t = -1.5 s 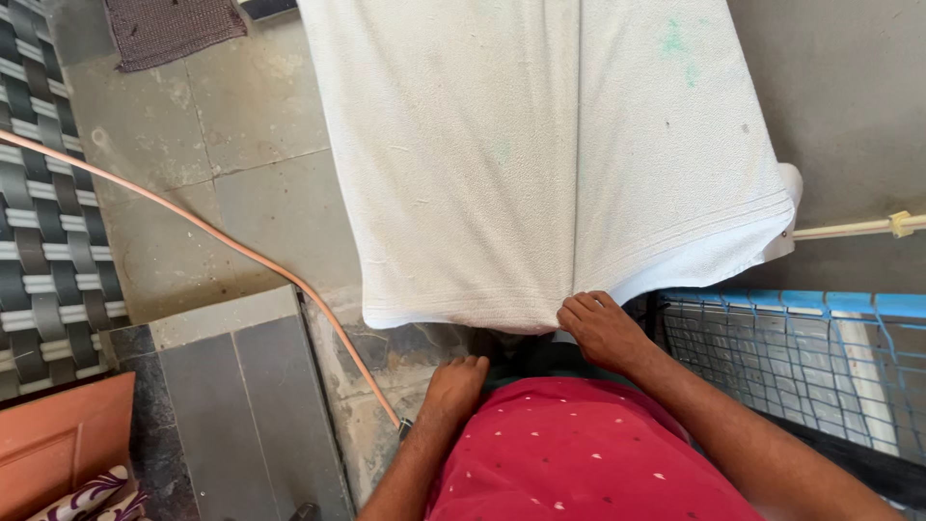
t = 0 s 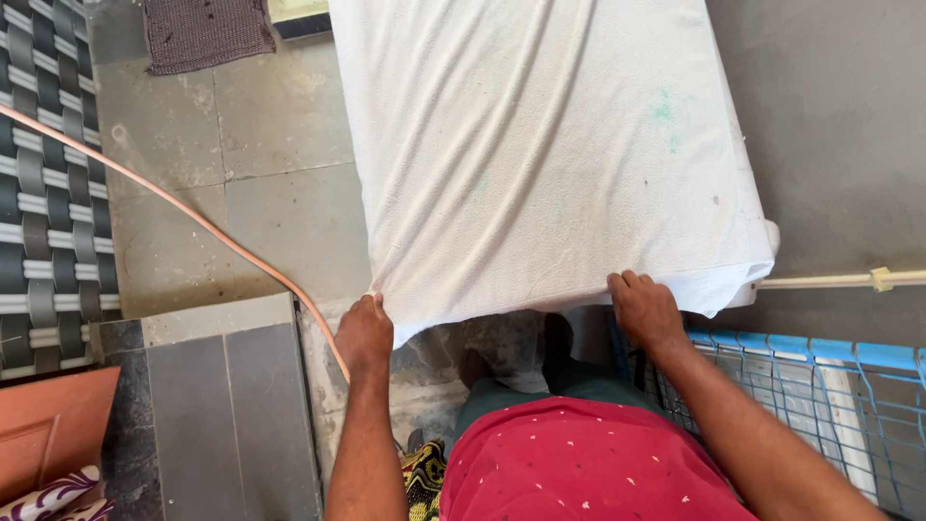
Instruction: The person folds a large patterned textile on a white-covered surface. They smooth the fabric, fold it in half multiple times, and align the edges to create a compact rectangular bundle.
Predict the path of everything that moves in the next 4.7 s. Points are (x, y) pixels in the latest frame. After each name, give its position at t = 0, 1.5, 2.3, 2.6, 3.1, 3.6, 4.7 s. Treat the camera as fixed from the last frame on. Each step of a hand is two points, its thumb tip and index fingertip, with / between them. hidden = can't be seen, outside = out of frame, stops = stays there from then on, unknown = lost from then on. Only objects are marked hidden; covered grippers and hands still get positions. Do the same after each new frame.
white cloth with green stain: (543, 130) (573, 83) (580, 37) (575, 40) (579, 40) (602, 70) (615, 86)
left hand: (376, 297)/(375, 309) (583, 254)/(578, 224) (672, 239)/(676, 198) (614, 251)/(613, 211) (559, 259)/(541, 221) (408, 275)/(389, 276) (437, 300)/(433, 309)
right hand: (616, 290)/(618, 283) (754, 215)/(788, 189) (798, 207)/(806, 204) (784, 233)/(785, 226) (778, 259)/(796, 254) (769, 240)/(787, 213) (556, 290)/(542, 271)

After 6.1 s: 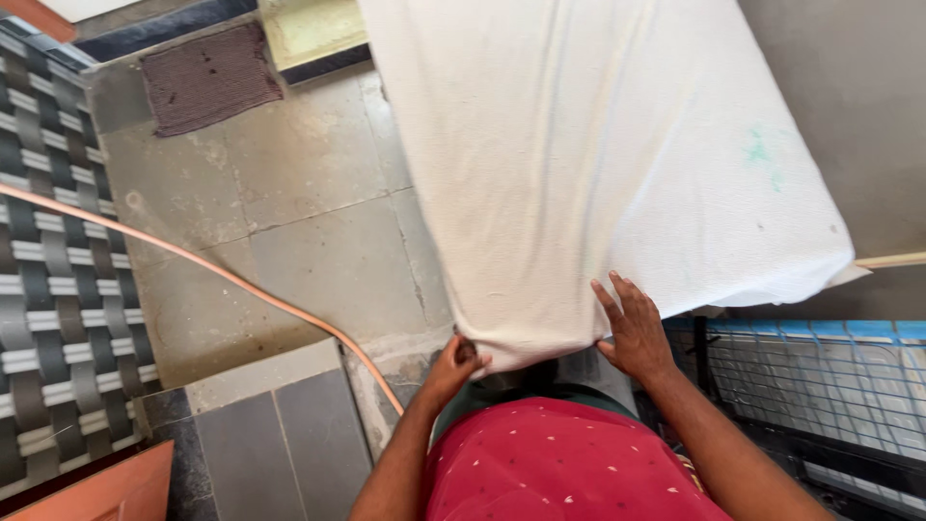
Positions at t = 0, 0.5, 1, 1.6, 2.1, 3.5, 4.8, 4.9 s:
white cloth with green stain: (586, 130) (550, 169) (584, 197) (540, 191) (526, 173) (524, 131) (515, 110) (512, 97)
left hand: (482, 360)/(473, 344) (445, 407)/(433, 406) (462, 359)/(450, 326) (477, 219)/(490, 177) (485, 225)/(514, 168) (460, 200)/(497, 161) (486, 96)/(515, 63) (487, 94)/(516, 59)
right hand: (592, 338)/(598, 285) (624, 351)/(612, 337) (591, 352)/(589, 322) (479, 224)/(511, 201) (485, 229)/(517, 207) (472, 218)/(506, 202) (480, 126)/(519, 112) (481, 124)/(521, 110)

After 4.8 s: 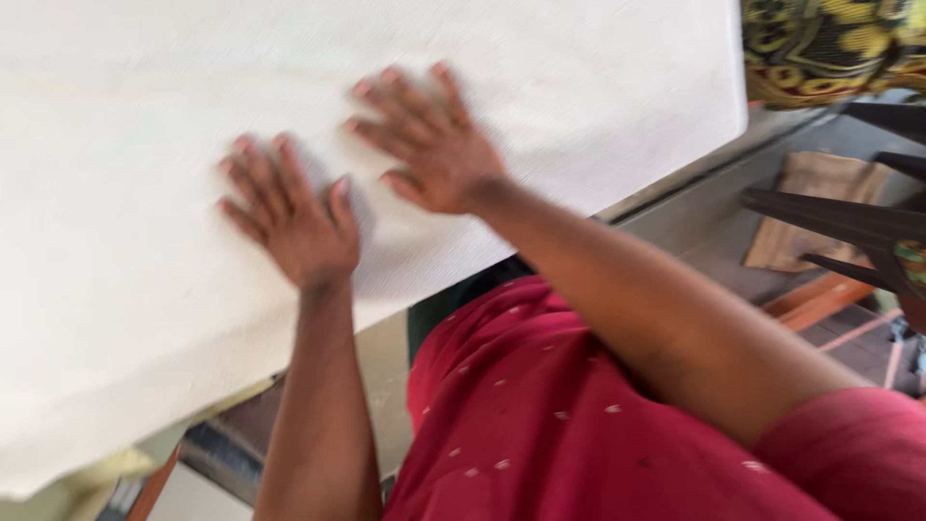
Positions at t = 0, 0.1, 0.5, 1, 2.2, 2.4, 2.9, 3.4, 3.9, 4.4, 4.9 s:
white cloth with green stain: (304, 145) (288, 153) (334, 151) (320, 95) stops
yellow, black and red patterned blanket: (836, 46) (836, 46) (836, 46) (836, 46) (836, 46) (836, 46) outside outside outside outside outside
left hand: (341, 179)/(278, 142) (338, 178)/(273, 140) (358, 188)/(303, 149) (589, 122)/(580, 55) outside outside outside outside outside outside outside
right hand: (386, 179)/(355, 120) (385, 178)/(353, 117) (397, 189)/(364, 141) (613, 123)/(592, 64) outside outside outside outside outside outside outside

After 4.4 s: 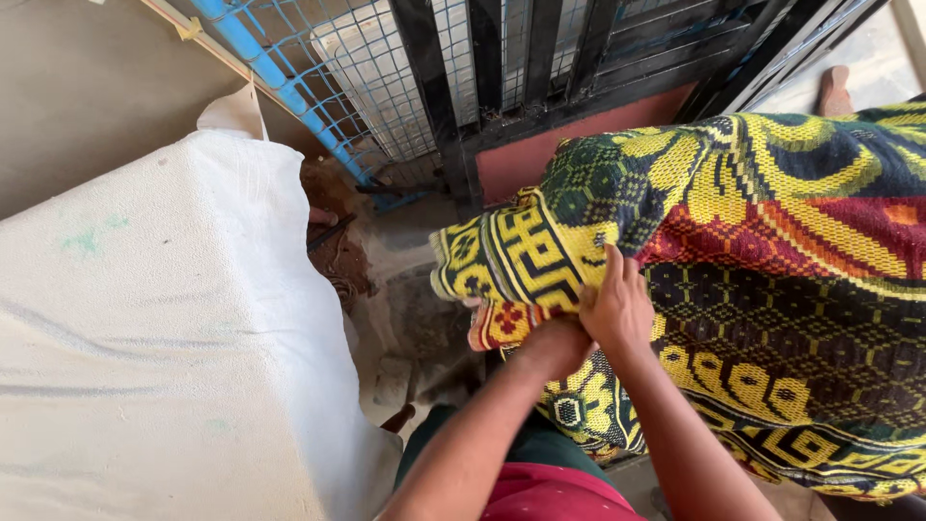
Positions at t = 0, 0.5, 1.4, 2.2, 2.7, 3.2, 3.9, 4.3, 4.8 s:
yellow, black and red patterned blanket: (731, 289) (703, 263) (718, 252) (765, 354) (785, 377) (765, 340) (717, 314) (768, 358) (747, 343)
left hand: (598, 340)/(600, 334) (462, 254)/(456, 258) (511, 352)/(505, 320) (490, 377)/(507, 366) (607, 471)/(598, 396) (526, 383)/(520, 363) (521, 437)/(530, 430) (527, 426)/(538, 420) (514, 430)/(525, 418)
right hand: (592, 289)/(615, 253) (614, 275)/(616, 260) (546, 277)/(545, 259) (605, 467)/(664, 409) (601, 431)/(611, 403) (925, 291)/outside (648, 476)/(637, 459) (626, 470)/(619, 441) (562, 482)/(564, 453)

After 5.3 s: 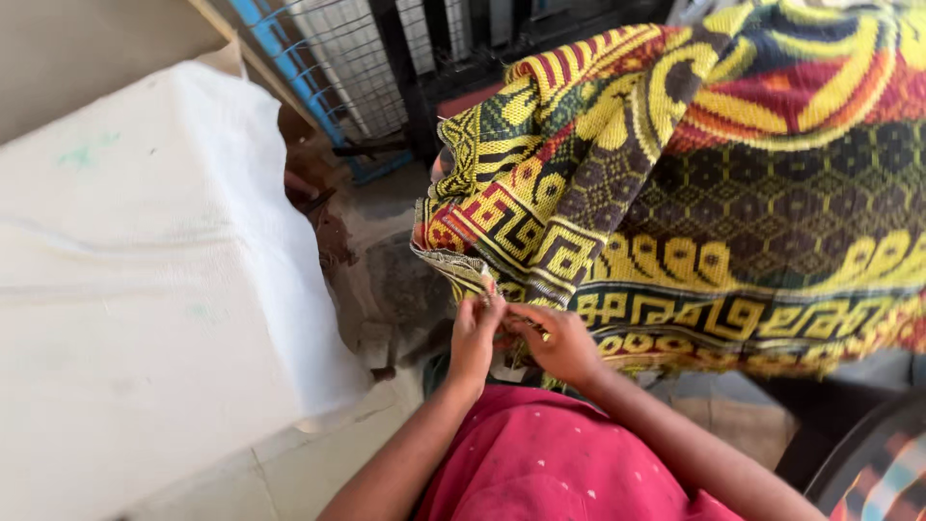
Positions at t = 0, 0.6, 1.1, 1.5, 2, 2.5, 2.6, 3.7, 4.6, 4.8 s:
yellow, black and red patterned blanket: (687, 188) (717, 214) (737, 223) (722, 239) (701, 220) (711, 194) (705, 193) (687, 168) (648, 171) (654, 172)
left hand: (491, 299)/(492, 303) (515, 328)/(514, 321) (487, 339)/(491, 314) (503, 345)/(499, 350) (524, 338)/(524, 316) (510, 329)/(528, 316) (520, 325)/(533, 319) (539, 318)/(539, 312) (497, 313)/(498, 301) (504, 314)/(500, 302)
right hand: (516, 323)/(506, 303) (558, 336)/(542, 323) (601, 277)/(595, 268) (516, 323)/(499, 309) (547, 340)/(538, 314) (540, 333)/(543, 309) (543, 326)/(544, 311) (544, 297)/(541, 289) (525, 326)/(517, 318) (523, 335)/(518, 321)

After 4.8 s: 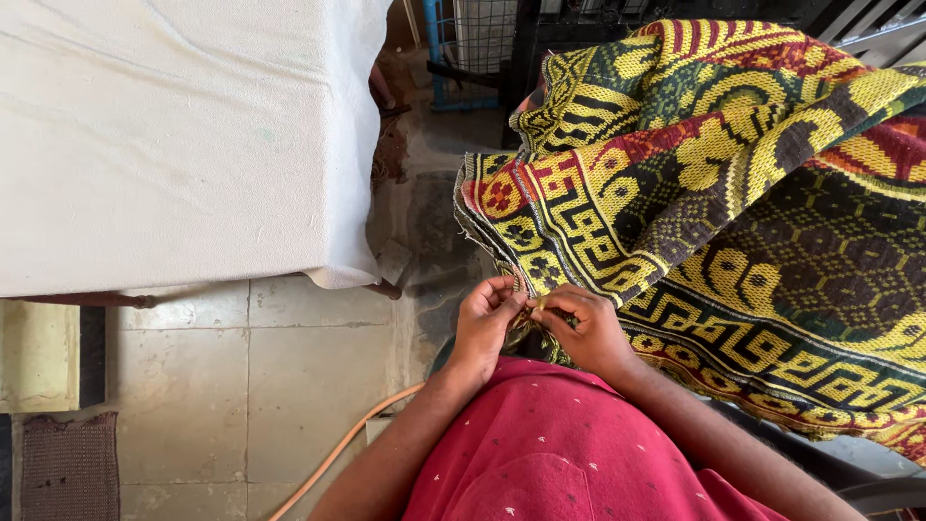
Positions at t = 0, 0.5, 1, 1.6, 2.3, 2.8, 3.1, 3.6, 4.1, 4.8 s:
yellow, black and red patterned blanket: (716, 217) (725, 225) (720, 207) (678, 192) (725, 216) (723, 210) (725, 213) (717, 214) (715, 221) (707, 262)
left hand: (520, 292)/(518, 281) (513, 305)/(513, 290) (515, 294)/(514, 276) (518, 302)/(519, 279) (540, 296)/(537, 272) (541, 291)/(535, 266) (529, 291)/(532, 266) (538, 284)/(531, 270) (562, 295)/(548, 286) (468, 237)/(487, 221)
right hand: (536, 315)/(536, 301) (637, 232)/(631, 238) (597, 321)/(601, 313) (651, 113)/(643, 110) (569, 294)/(560, 277) (556, 317)/(560, 291) (556, 314)/(559, 287) (547, 308)/(549, 293) (575, 311)/(563, 272) (678, 377)/(687, 358)

